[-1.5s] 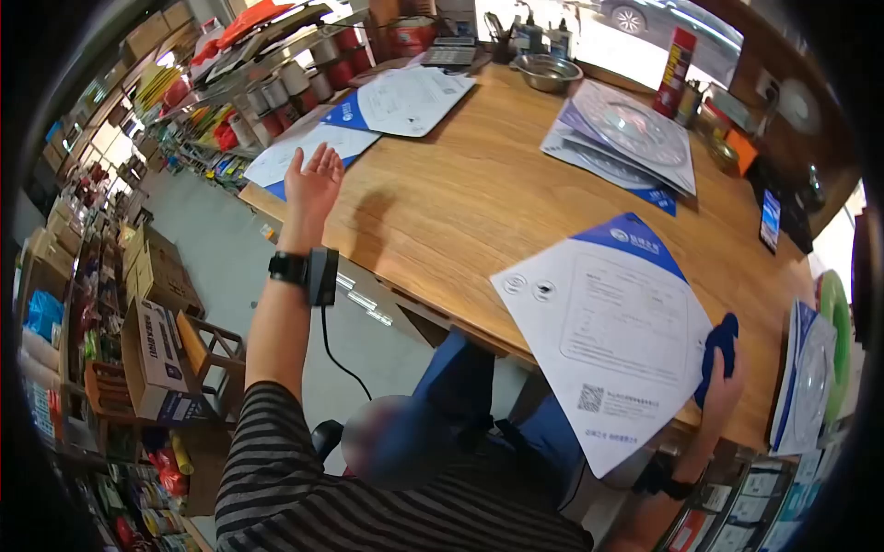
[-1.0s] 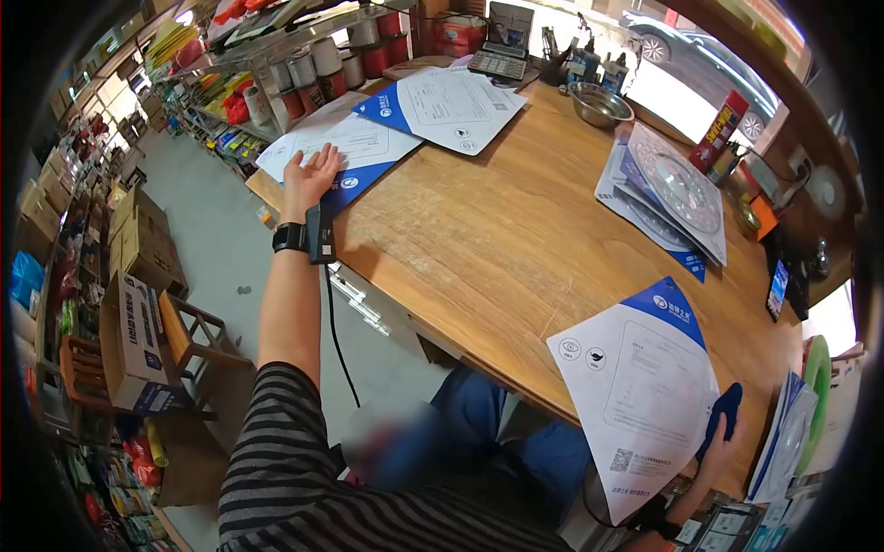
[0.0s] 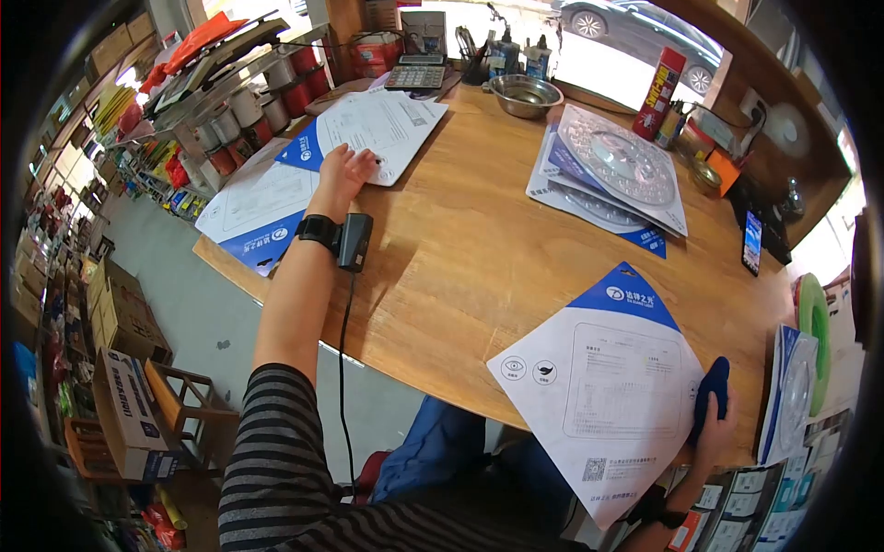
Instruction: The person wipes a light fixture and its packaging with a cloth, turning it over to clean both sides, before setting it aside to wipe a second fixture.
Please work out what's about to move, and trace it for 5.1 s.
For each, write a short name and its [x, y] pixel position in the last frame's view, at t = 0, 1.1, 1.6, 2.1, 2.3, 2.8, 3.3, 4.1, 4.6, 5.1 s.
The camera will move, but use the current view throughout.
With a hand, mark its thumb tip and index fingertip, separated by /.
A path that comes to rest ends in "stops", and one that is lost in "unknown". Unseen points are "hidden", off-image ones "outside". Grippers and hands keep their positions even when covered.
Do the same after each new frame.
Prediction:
round LED light in white and blue blister pack: [608, 384] [654, 284] [589, 330] [574, 324] [569, 336] [570, 335] [570, 337] [572, 336] [574, 336] [580, 331]
dark blue cloth: [711, 393] [730, 406] [729, 407] [732, 406] [725, 411] [711, 399] [683, 405] [678, 422] [590, 457] [530, 444]
left hand: [344, 145]/[352, 151] [635, 372]/[647, 329] [500, 308]/[536, 306] [493, 295]/[527, 298] [497, 297]/[522, 303] [499, 299]/[526, 305] [497, 298]/[528, 303] [495, 305]/[518, 301] [493, 303]/[520, 301] [499, 308]/[527, 303]
right hand: [713, 397]/[723, 384] [753, 406]/[748, 392] [756, 408]/[748, 389] [761, 412]/[748, 390] [761, 413]/[747, 394] [741, 389]/[739, 378] [729, 368]/[721, 361] [645, 433]/[653, 413] [574, 476]/[589, 458] [525, 468]/[528, 450]

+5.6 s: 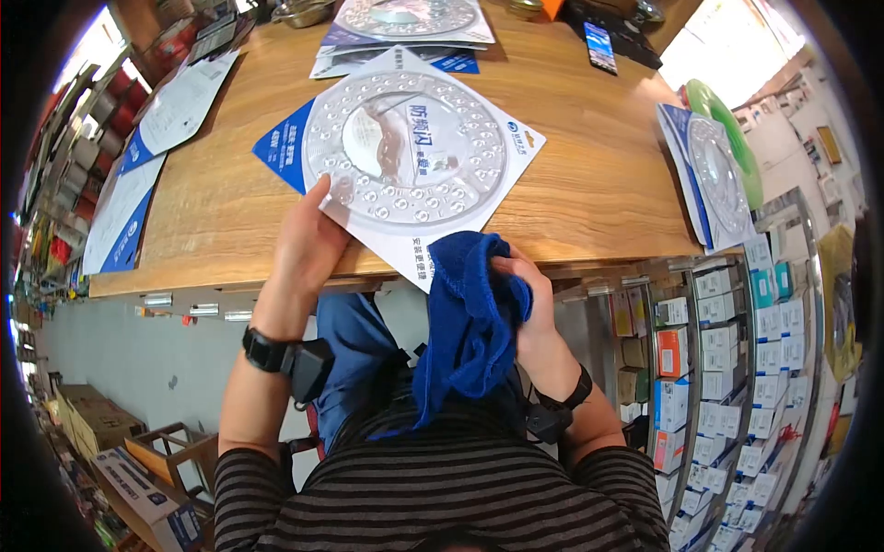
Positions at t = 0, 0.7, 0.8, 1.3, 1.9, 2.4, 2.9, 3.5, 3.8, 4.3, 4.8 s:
round LED light in white and blue blister pack: [406, 152] [422, 170] stops
dark blue cloth: [468, 317] [556, 265] [522, 237] [442, 263] [471, 267] [429, 277] [380, 362] [203, 300] [309, 227] [298, 163] [288, 205]
left hand: [319, 174]/[347, 168] [311, 219]/[293, 183] [322, 228]/[295, 186] [333, 233]/[295, 187] [345, 227]/[313, 192] [313, 225]/[317, 198] [388, 339]/[421, 302] [186, 284]/[195, 251] [345, 260]/[332, 232] [316, 158]/[316, 142] [327, 236]/[322, 223]
right hand: [500, 267]/[467, 248] [564, 238]/[570, 225] [519, 245]/[529, 229] [415, 281]/[410, 260] [462, 297]/[461, 268] [353, 273]/[353, 265] [388, 329]/[362, 292] [426, 291]/[433, 274] [434, 294]/[429, 275] stops

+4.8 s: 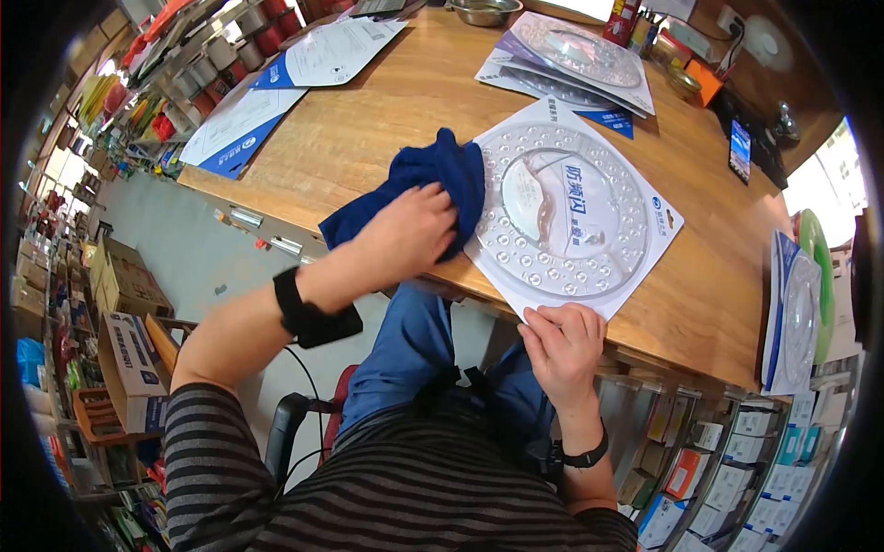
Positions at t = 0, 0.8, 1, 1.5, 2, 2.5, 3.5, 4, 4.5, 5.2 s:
round LED light in white and blue blister pack: [557, 214] [557, 211] [566, 216] [576, 221] [576, 226] stops
dark blue cloth: [421, 193] [438, 236] [440, 222] [454, 192] [499, 155] [459, 203] [518, 149] [566, 142] [612, 208] [712, 417]
left hand: [447, 238]/[446, 224] [432, 268]/[433, 234] [425, 247]/[433, 214] [484, 166]/[493, 153] [512, 144]/[527, 134] [455, 251]/[464, 229] [539, 139]/[545, 137] [579, 112]/[600, 88] [659, 65]/[683, 43] [550, 351]/[587, 327]
right hand: [525, 331]/[530, 313] [555, 339]/[548, 323] [580, 348]/[571, 333] [597, 356]/[595, 343] [596, 355]/[595, 341] [596, 351]/[597, 342] [596, 354]/[597, 341] [602, 352]/[600, 342] [637, 346]/[646, 324] [718, 431]/[731, 395]

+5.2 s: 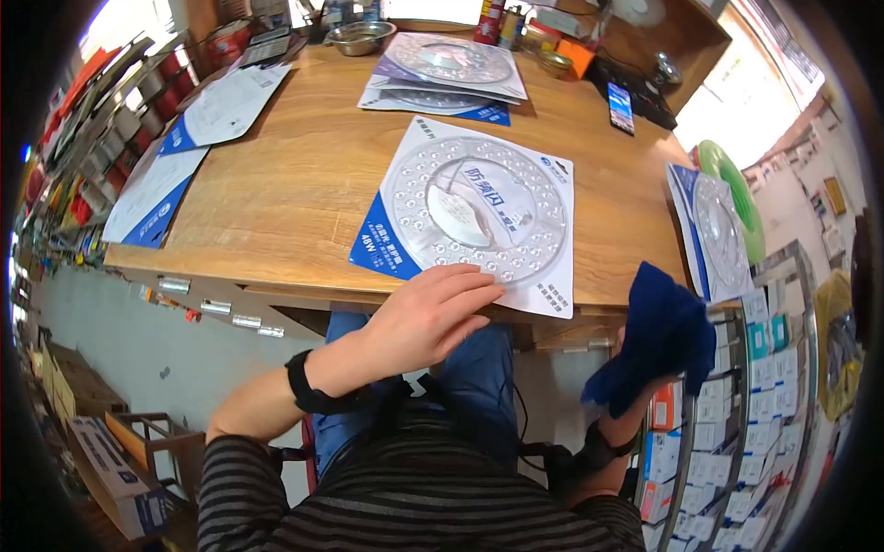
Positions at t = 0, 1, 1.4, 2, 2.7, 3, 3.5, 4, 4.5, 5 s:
round LED light in white and blue blister pack: [477, 211] [460, 228] [457, 225] [457, 225] [457, 225] [457, 225] [457, 225] [462, 230] [469, 208] [468, 203]
dark blue cloth: [658, 335] [585, 253] [561, 205] [454, 143] [536, 189] [469, 142] [536, 195] [520, 290] [656, 319] [666, 361]
left hand: [478, 321]/[502, 288] [429, 217]/[429, 157] [421, 221]/[425, 171] [412, 222]/[424, 171] [413, 223]/[425, 170] [413, 226]/[426, 169] [408, 230]/[427, 170] [409, 232]/[429, 169] [422, 244]/[413, 181] [418, 272]/[393, 224]
right hand: [669, 345]/[668, 311] [568, 249]/[568, 229] [543, 195]/[536, 187] [457, 149]/[467, 154] [545, 193]/[551, 192] [472, 145]/[478, 145] [552, 211]/[565, 218] [528, 317]/[543, 325] [628, 325]/[607, 291] [599, 377]/[601, 342]

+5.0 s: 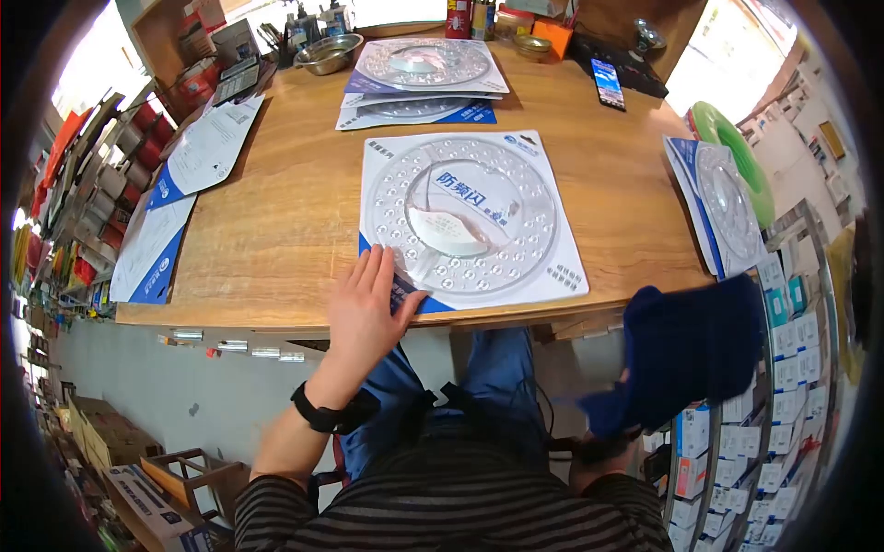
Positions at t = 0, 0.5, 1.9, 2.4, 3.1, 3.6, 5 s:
dark blue cloth: [684, 355] [620, 298] [508, 295] [556, 228] [552, 235] [496, 156] [501, 190]
left hand: [421, 297]/[387, 252] [422, 319]/[407, 276] [394, 302]/[391, 292] [395, 301]/[392, 294] [396, 300]/[393, 294] [398, 300]/[392, 294] [415, 306]/[401, 256]
right hand: [617, 377]/[616, 340] [586, 318]/[612, 287] [478, 303]/[469, 291] [534, 217]/[520, 207] [527, 227]/[517, 219] [462, 163]/[483, 168] [520, 230]/[504, 217]

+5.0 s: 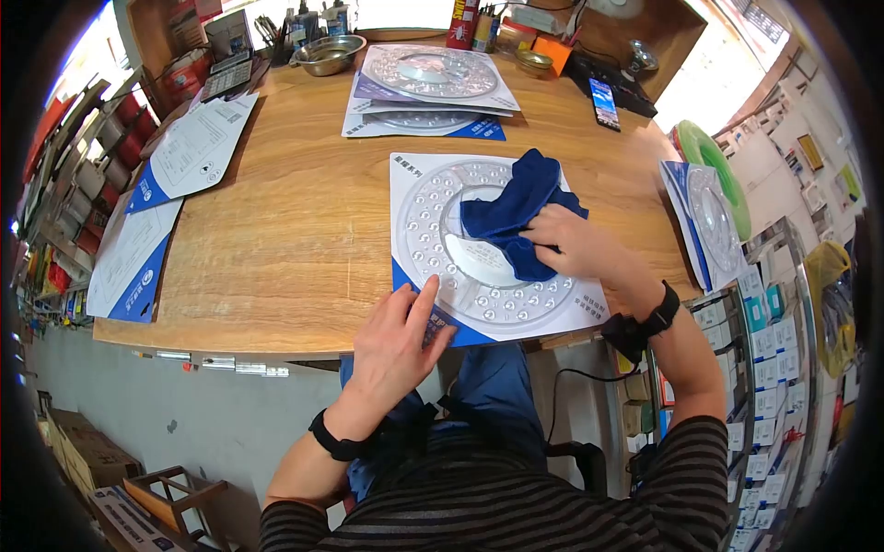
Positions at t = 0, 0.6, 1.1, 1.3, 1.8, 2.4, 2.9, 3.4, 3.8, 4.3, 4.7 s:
dark blue cloth: [521, 211] [525, 213] [529, 224] [531, 230] [533, 233] [534, 231] [533, 230] [538, 221] [542, 231] [542, 234] [541, 240]
left hand: [442, 328]/[432, 278] [480, 324]/[456, 264] [480, 324]/[457, 265] unknown
right hand: [538, 251]/[522, 237] [529, 249]/[529, 241] [530, 262]/[537, 255] [536, 273]/[547, 266] [533, 270]/[536, 259] [538, 262]/[541, 238] [546, 251]/[553, 239] [550, 260]/[546, 242] [541, 291]/[542, 264] [543, 283]/[551, 258] [526, 285]/[546, 272]

